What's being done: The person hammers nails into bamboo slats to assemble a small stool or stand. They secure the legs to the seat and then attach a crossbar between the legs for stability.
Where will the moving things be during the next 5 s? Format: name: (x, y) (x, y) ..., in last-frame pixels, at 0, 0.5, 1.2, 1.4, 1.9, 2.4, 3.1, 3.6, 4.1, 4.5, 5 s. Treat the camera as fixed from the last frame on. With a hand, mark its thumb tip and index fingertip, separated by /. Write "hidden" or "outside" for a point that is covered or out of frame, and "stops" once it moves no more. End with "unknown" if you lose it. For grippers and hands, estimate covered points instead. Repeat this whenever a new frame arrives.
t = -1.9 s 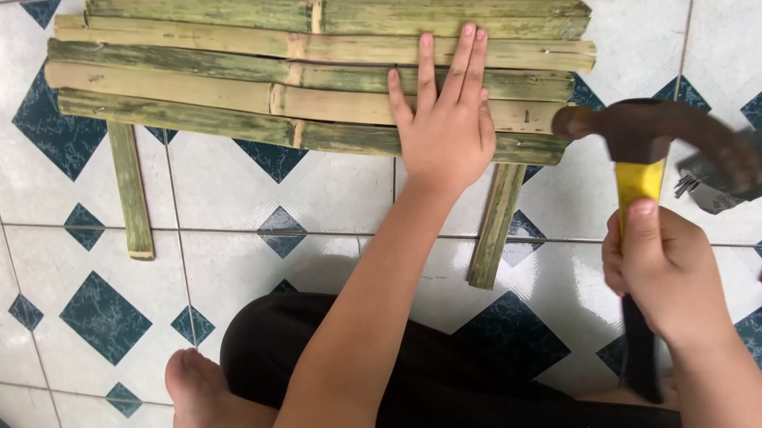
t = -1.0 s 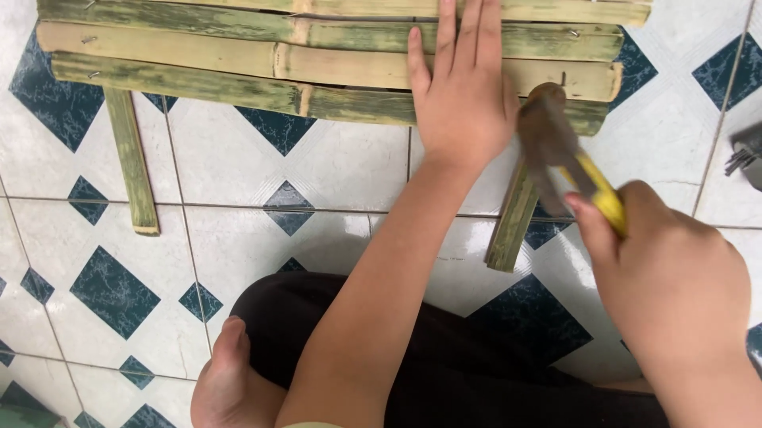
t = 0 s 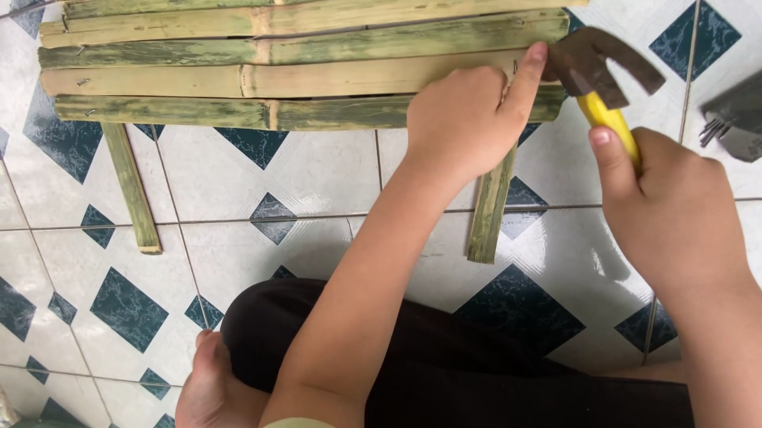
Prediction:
claw hammer with yellow and black handle: (605, 119) (606, 117) (610, 122) (609, 115) (614, 164) (596, 148) (639, 156) (642, 182) (636, 170) (603, 171) (605, 181)
left hand: (538, 56)/(501, 143) (527, 107)/(511, 106) (459, 79)/(464, 66) (458, 41)/outside (460, 40)/outside (459, 40)/outside (457, 42)/(454, 7) (456, 42)/outside (460, 39)/outside (460, 53)/outside (455, 51)/outside
right hand: (605, 131)/(628, 187) (598, 124)/(619, 182) (601, 127)/(628, 183) (616, 134)/(629, 188) (634, 177)/(612, 234) (618, 166)/(612, 223) (637, 178)/(616, 190) (637, 195)/(619, 245) (641, 174)/(625, 221) (605, 176)/(621, 208) (602, 206)/(622, 186)

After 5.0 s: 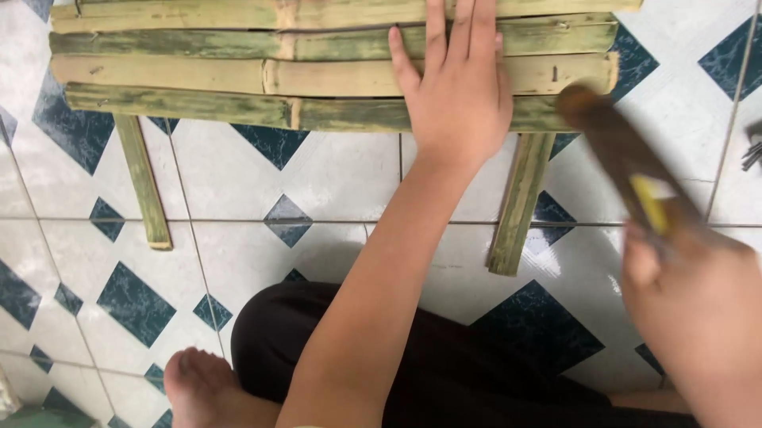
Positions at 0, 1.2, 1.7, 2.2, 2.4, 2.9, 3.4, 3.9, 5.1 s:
claw hammer with yellow and black handle: (650, 200) (685, 167) (723, 192) (634, 204) (704, 233) (699, 184) (643, 182) (716, 224) (680, 207)
left hand: (492, 51)/outside (492, 53)/outside (494, 49)/outside (490, 47)/outside (491, 47)/outside (493, 48)/outside (500, 40)/outside (500, 43)/outside (499, 31)/outside
right hand: (645, 226)/(668, 205) (732, 149)/(647, 223) (742, 197)/(687, 236) (662, 236)/(652, 256) (722, 240)/(681, 274) (687, 205)/(670, 252) (660, 207)/(654, 254) outside/(679, 252) (693, 232)/(716, 225)

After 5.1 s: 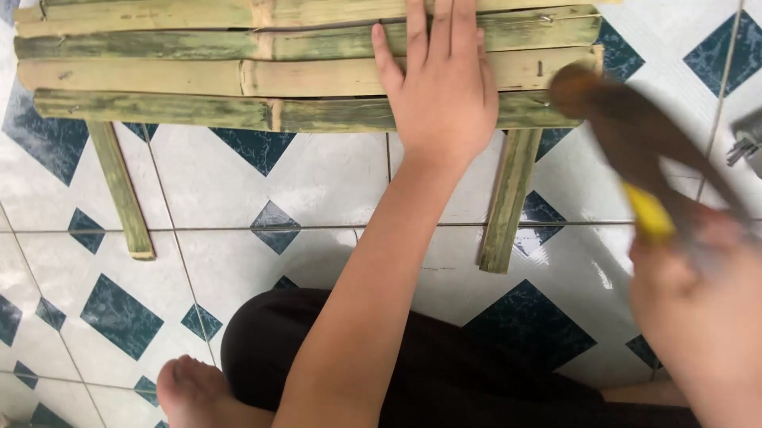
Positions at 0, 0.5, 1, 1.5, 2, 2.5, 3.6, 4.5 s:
claw hammer with yellow and black handle: (650, 212) (666, 220) (653, 206) (614, 215) (618, 194) (615, 195) (615, 205) (624, 212)
bamboo slat panel with two cross strips: (296, 50) (299, 55) (297, 55) (302, 56) (299, 60) (295, 60) (295, 72) (299, 64)
left hand: (474, 42)/outside (473, 48)/outside (470, 52)/outside (473, 51)/outside (469, 56)/outside (465, 62)/(452, 5) (460, 69)/(448, 15) (470, 73)/outside
right hand: (662, 236)/(683, 228) (721, 225)/(660, 237) (729, 216)/(663, 241) (666, 213)/(620, 274) (652, 216)/(623, 262) (650, 202)/(621, 250) (654, 222)/(608, 267) (623, 221)/(596, 242)

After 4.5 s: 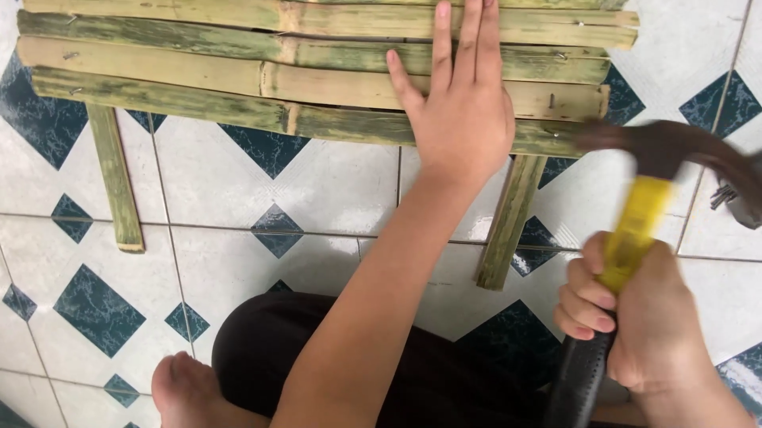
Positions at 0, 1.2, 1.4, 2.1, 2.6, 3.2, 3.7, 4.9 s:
claw hammer with yellow and black handle: (633, 232) (632, 232) (636, 233) (669, 229) (641, 223) (700, 235) (609, 214) (643, 236)
left hand: (488, 82)/(485, 6) (486, 82)/(480, 11) (489, 83)/(479, 17) (487, 81)/(479, 29) (485, 85)/(478, 31) (488, 84)/(482, 31) (485, 77)/(482, 25) (474, 91)/(460, 23)
right hand: (630, 240)/(606, 259) (638, 228)/(608, 258) (639, 234)/(599, 256) (666, 233)/(639, 256) (646, 215)/(616, 249) (652, 215)/(609, 263) (662, 223)/(627, 255) (705, 243)/(654, 264)

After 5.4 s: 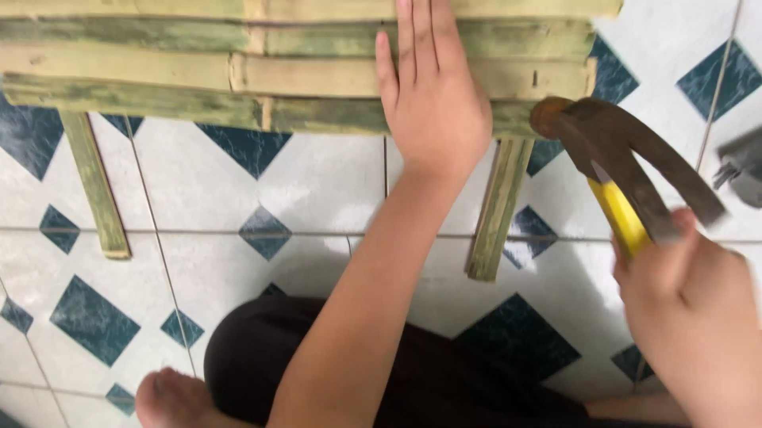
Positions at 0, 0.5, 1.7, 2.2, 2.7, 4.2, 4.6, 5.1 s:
claw hammer with yellow and black handle: (621, 218) (597, 208) (636, 205) (654, 217) (640, 199) (665, 223) (623, 200) (664, 163)
bamboo slat panel with two cross strips: (288, 45) (282, 36) (282, 42) (297, 47) (284, 41) (281, 28) (276, 33) (282, 24)
left hand: (450, 70)/outside (454, 60)/outside (454, 67)/outside (458, 64)/outside (455, 57)/outside (457, 61)/outside (454, 56)/outside (472, 55)/outside
right hand: (679, 241)/(631, 271) (663, 244)/(646, 243) (660, 228)/(646, 248) (657, 237)/(665, 248) (685, 206)/(643, 240) (699, 226)/(645, 260) (676, 201)/(616, 268) (678, 175)/(679, 224)

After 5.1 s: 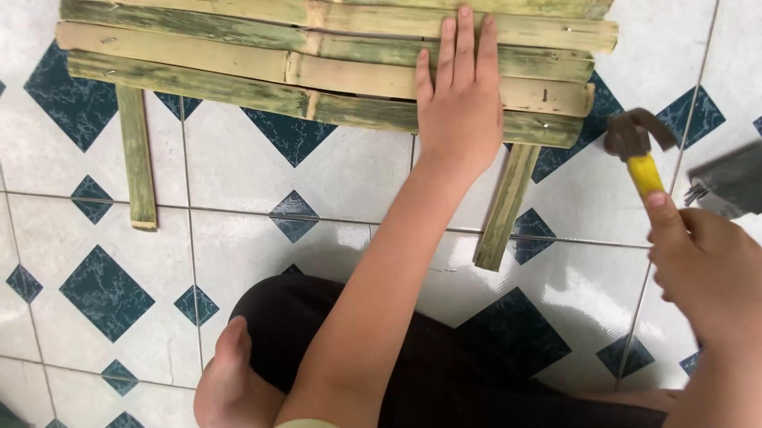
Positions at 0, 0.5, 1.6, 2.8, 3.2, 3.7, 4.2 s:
claw hammer with yellow and black handle: (649, 184) (673, 211) (589, 175) (609, 208) stops
bamboo slat panel with two cross strips: (336, 51) (321, 44) (350, 30) (353, 32) (369, 23) (390, 24) (376, 34)
left hand: (489, 87)/(485, 26) (466, 140)/(503, 75) (520, 72)/(531, 72) (497, 80)/(533, 63) (541, 121)/(552, 72) (556, 90)/(543, 80) (546, 106)/(547, 68)
right hand: (661, 196)/(664, 240) (666, 228)/(679, 267) (592, 200)/(618, 217) (481, 218)/(503, 245) (461, 243)/(477, 247) (465, 247)/(478, 245) (466, 251)/(479, 248)

